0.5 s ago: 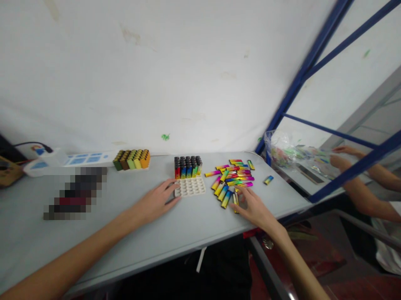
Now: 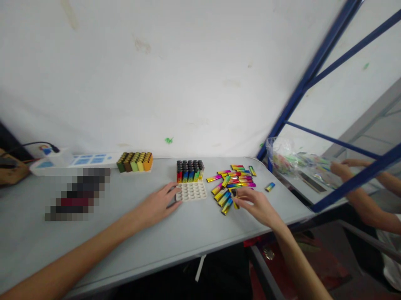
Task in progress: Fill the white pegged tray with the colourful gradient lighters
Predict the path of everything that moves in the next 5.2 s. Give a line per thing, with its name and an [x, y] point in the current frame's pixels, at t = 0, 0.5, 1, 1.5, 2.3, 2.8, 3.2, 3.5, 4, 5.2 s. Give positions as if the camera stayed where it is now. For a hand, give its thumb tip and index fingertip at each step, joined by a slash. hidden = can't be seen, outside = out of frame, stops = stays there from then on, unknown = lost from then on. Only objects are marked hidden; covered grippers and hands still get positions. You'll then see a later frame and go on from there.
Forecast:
yellow-green gradient lighter: [236, 200] [202, 170] [200, 175] [197, 169] stops
pink-gold gradient lighter: [214, 178] [214, 178] [213, 179] [212, 179] [206, 174] [189, 184] [186, 183] [186, 183] [183, 181] [183, 181]
left hand: [181, 201]/[182, 192] [180, 202]/[183, 192] [180, 201]/[183, 192] [184, 200]/[183, 192] [187, 205]/[185, 195] [187, 206]/[183, 202] [185, 206]/[184, 203] [184, 206]/[182, 204] [182, 202]/[182, 199] [184, 202]/[183, 200]
right hand: [235, 200]/[234, 196] [205, 169]/[206, 163] [203, 175]/[201, 170] [217, 172]/[213, 168] [206, 173]/[206, 170] [186, 188]/[187, 185] [186, 186]/[189, 186] [184, 188]/[187, 188] [223, 172]/[220, 170] [191, 182]/[195, 181]

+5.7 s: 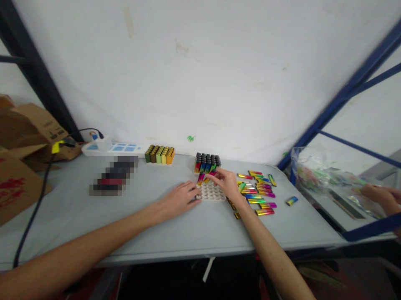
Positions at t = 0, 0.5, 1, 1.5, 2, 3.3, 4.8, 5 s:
pink-gold gradient lighter: hidden hidden [243, 175] [234, 167] [217, 177] [213, 179] stops
red-gold gradient lighter: hidden hidden hidden hidden hidden hidden [239, 164] [226, 166]
right hand: [206, 177]/[214, 182] [201, 183]/[208, 183] [242, 174]/[241, 172] [234, 169]/[233, 169] [212, 181]/[217, 183] [212, 182]/[211, 177] [236, 164]/[236, 167] [226, 167]/[222, 167]

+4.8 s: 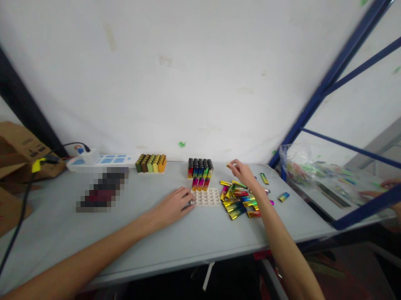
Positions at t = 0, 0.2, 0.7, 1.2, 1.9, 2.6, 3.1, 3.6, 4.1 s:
red-gold gradient lighter: [231, 166] [217, 169] [211, 183] stops
green-gold gradient lighter: hidden hidden hidden hidden [238, 184] [226, 175] [217, 180] [219, 179] [217, 182]
right hand: [228, 166]/[229, 169] [218, 171]/[215, 171] [206, 187]/[215, 188] [205, 187]/[213, 189] [235, 184]/[237, 184] [220, 179]/[221, 173] [214, 184]/[212, 181] [217, 179]/[217, 177] [218, 183]/[213, 179]

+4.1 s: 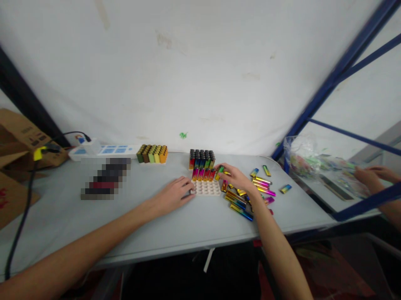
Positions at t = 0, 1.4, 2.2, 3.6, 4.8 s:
pink-gold gradient lighter: hidden [225, 181] [226, 168] [197, 176] [196, 176]
right hand: [219, 174]/[215, 170] [222, 186]/[223, 177] [224, 170]/[225, 171] [196, 179]/[193, 174] [197, 175]/[194, 172]

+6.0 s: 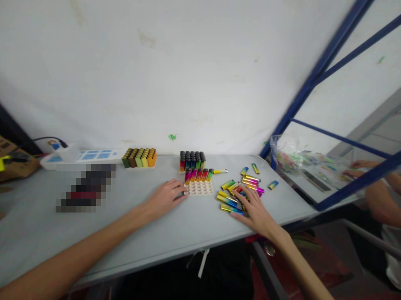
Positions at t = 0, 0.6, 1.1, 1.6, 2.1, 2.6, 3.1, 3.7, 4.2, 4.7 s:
blue-gold gradient lighter: [231, 210] [224, 193] [224, 193] [198, 178] [189, 176] stops
green-gold gradient lighter: hidden hidden hidden hidden hidden hidden hidden [223, 177] [219, 168] [208, 171]
right hand: [234, 213]/[232, 192] [228, 192]/[225, 189] [230, 197]/[227, 194] [198, 178]/[197, 173] [192, 177]/[189, 170] [190, 179]/[188, 175] [207, 167]/[204, 163] [223, 179]/[222, 174] [218, 171]/[218, 169] [205, 174]/[207, 171]

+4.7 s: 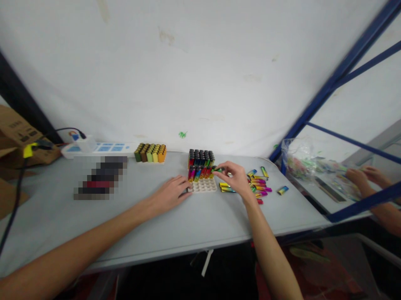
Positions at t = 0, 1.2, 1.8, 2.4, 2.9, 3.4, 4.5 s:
green-gold gradient lighter: [217, 170] [204, 172] stops
blue-gold gradient lighter: hidden hidden hidden hidden hidden [234, 187] [217, 174]
right hand: [215, 173]/[216, 170] [207, 175]/[204, 171] [207, 173]/[204, 171] [207, 174]/[204, 171] [226, 163]/[222, 160] [233, 192]/[231, 188] [213, 177]/[211, 172]

